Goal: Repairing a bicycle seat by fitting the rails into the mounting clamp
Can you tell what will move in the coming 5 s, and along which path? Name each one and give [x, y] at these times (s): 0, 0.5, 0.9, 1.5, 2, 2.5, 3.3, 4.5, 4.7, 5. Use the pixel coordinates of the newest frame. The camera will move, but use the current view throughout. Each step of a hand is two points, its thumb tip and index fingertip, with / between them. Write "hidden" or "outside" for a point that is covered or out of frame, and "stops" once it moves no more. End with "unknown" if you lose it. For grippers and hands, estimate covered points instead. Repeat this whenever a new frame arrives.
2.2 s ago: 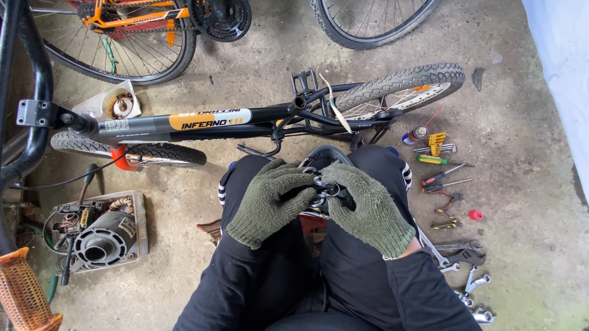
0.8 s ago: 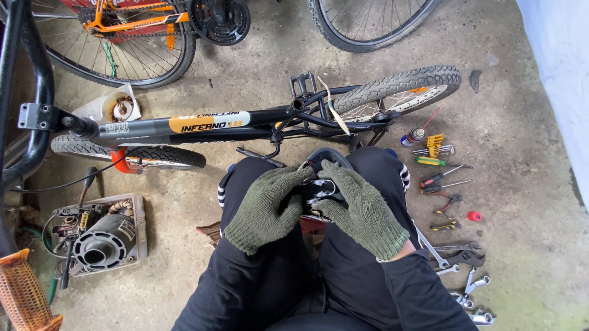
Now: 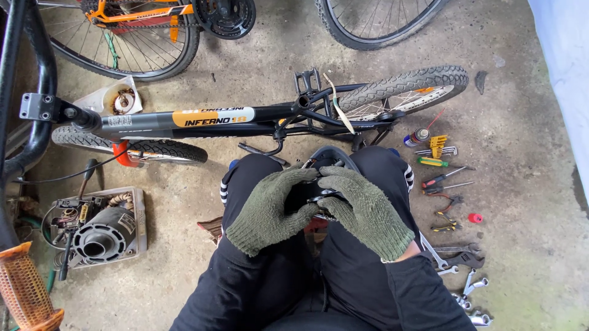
metal seat mounting clamp: [322, 188] [323, 187] [322, 188] [327, 184] [328, 183] [327, 188] [343, 183] [368, 183] [369, 181] hidden
left hand: [323, 202]/[316, 163] [321, 208]/[320, 186] [323, 205]/[329, 192] [313, 191]/[316, 169] [313, 184]/[317, 164] [318, 205]/[325, 185] [318, 213]/[326, 199] [315, 217]/[325, 195] [322, 214]/[325, 196] [316, 211]/[330, 194]
right hand: [326, 207]/[321, 180] [325, 206]/[319, 190] [321, 206]/[322, 183] [329, 200]/[319, 185] [330, 200]/[319, 187] [331, 205]/[326, 185] [347, 196]/[346, 167] [351, 179]/[361, 176] [343, 180]/[354, 170] [334, 191]/[333, 179]

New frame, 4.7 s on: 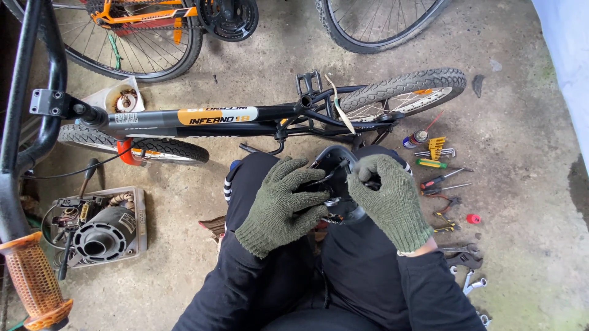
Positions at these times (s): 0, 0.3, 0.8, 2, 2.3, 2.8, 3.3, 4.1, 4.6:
metal seat mounting clamp: [370, 181] hidden hidden [359, 175] [352, 177] [337, 200] [335, 196] stops
left hand: [324, 213]/[328, 195] [318, 210]/[332, 192] [319, 211]/[327, 195] [323, 208]/[330, 192] [324, 207]/[329, 187] stops
right hand: [344, 180]/[356, 170] [335, 190]/[334, 179] [326, 189]/[327, 178] [346, 175]/[352, 159] [350, 182]/[345, 162] [327, 204]/[328, 189] [329, 201]/[327, 179] [343, 194]/[342, 179] [341, 193]/[336, 179]

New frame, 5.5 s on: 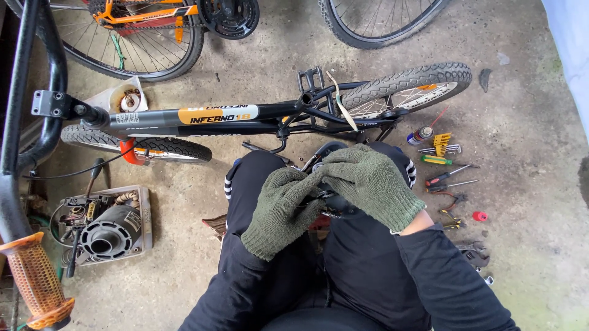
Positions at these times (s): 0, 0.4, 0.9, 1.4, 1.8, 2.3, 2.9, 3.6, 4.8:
metal seat mounting clamp: [326, 189] [326, 190] [324, 188] [322, 184] [321, 183] [320, 182] [323, 181] [322, 178] [357, 174]
left hand: [326, 202]/[325, 172] [323, 200]/[323, 169] [322, 198]/[318, 164] [315, 191]/[314, 161] [314, 196]/[314, 164] [321, 187]/[313, 163] [321, 195]/[323, 178] [316, 197]/[319, 182] [313, 198]/[319, 182]
right hand: [329, 181]/[322, 170] [328, 179]/[322, 167] [313, 176]/[312, 154] [313, 171]/[317, 153] [320, 176]/[317, 156] [329, 175]/[317, 153] [315, 170]/[308, 156] [322, 167]/[324, 156] [342, 172]/[344, 149]

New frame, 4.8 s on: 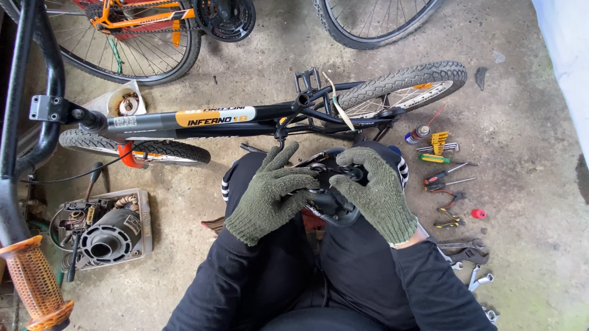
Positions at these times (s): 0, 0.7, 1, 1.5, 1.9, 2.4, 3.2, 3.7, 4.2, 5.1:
metal seat mounting clamp: [353, 174] [342, 184] [342, 182] [334, 182] [329, 179] [325, 180] [322, 176] [321, 175] [321, 178] [314, 180]
left hand: [310, 198]/[315, 182] [312, 198]/[316, 182] [312, 198]/[317, 182] [311, 201]/[315, 183] [312, 201]/[315, 184] [314, 198]/[315, 183] [303, 184]/[313, 170] [306, 185]/[309, 152] [309, 188]/[314, 159] [311, 186]/[315, 159]
right hand: [338, 172]/[340, 149] [334, 195]/[336, 169] [348, 196]/[340, 170] [332, 196]/[340, 168] [335, 193]/[337, 170] [337, 192]/[331, 164] [335, 190]/[332, 165] [334, 189]/[332, 165] [335, 191]/[330, 166] [326, 186]/[309, 163]

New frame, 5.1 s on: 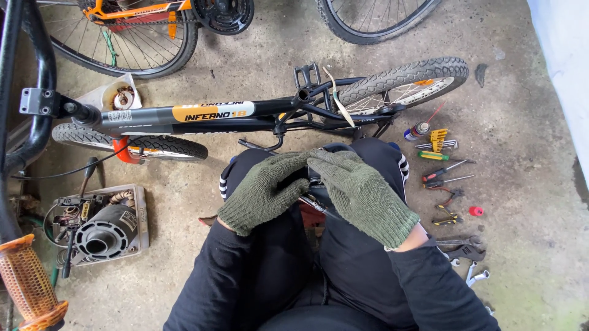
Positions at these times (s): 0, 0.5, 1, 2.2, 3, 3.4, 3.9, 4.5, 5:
metal seat mounting clamp: [315, 177] [319, 176] [322, 176] [317, 185] [320, 185] [322, 184] stops
left hand: [312, 183]/[316, 156] [322, 192]/[315, 153] [327, 191]/[319, 155] [335, 204]/[320, 159] [333, 203]/[319, 162] [329, 201]/[320, 165] [328, 198]/[320, 160] [330, 203]/[319, 162] [323, 226]/[313, 156]
right hand: [327, 183]/[310, 160] [332, 184]/[325, 159] [335, 188]/[332, 163] [320, 181]/[324, 152] [333, 185]/[335, 160] [335, 182]/[336, 156] [335, 186]/[333, 161] [337, 204]/[330, 166] [317, 200]/[327, 164]

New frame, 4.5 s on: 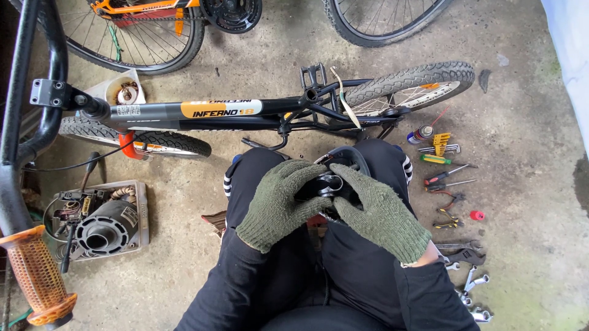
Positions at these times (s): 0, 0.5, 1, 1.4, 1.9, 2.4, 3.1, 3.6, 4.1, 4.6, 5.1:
black bicycle saddle: [325, 184] [324, 184] [325, 183] [327, 183] [326, 184] [326, 185] [326, 184] [329, 180] [313, 169] [330, 102] [292, 80]
metal seat mounting clamp: [329, 184] [328, 185] [326, 183] [327, 184] [325, 185] [325, 185] [325, 184] [326, 179] [302, 160] [334, 81] [307, 68]
left hand: [333, 204]/[322, 163] [326, 227]/[317, 156] [315, 206]/[312, 158] [317, 206]/[312, 158] [317, 206]/[312, 159] [318, 204]/[312, 159] [319, 206]/[313, 160] [312, 203]/[307, 157] [299, 191]/[290, 141] [313, 123]/[299, 46] [257, 45]/[267, 39]
right hand: [340, 205]/[333, 167] [320, 201]/[330, 165] [339, 204]/[338, 168] [337, 204]/[345, 160] [338, 190]/[347, 153] [341, 188]/[349, 155] [342, 188]/[358, 155] [370, 180]/[386, 151] [365, 171]/[374, 143] [359, 102]/[346, 83] [319, 97]/[325, 73]

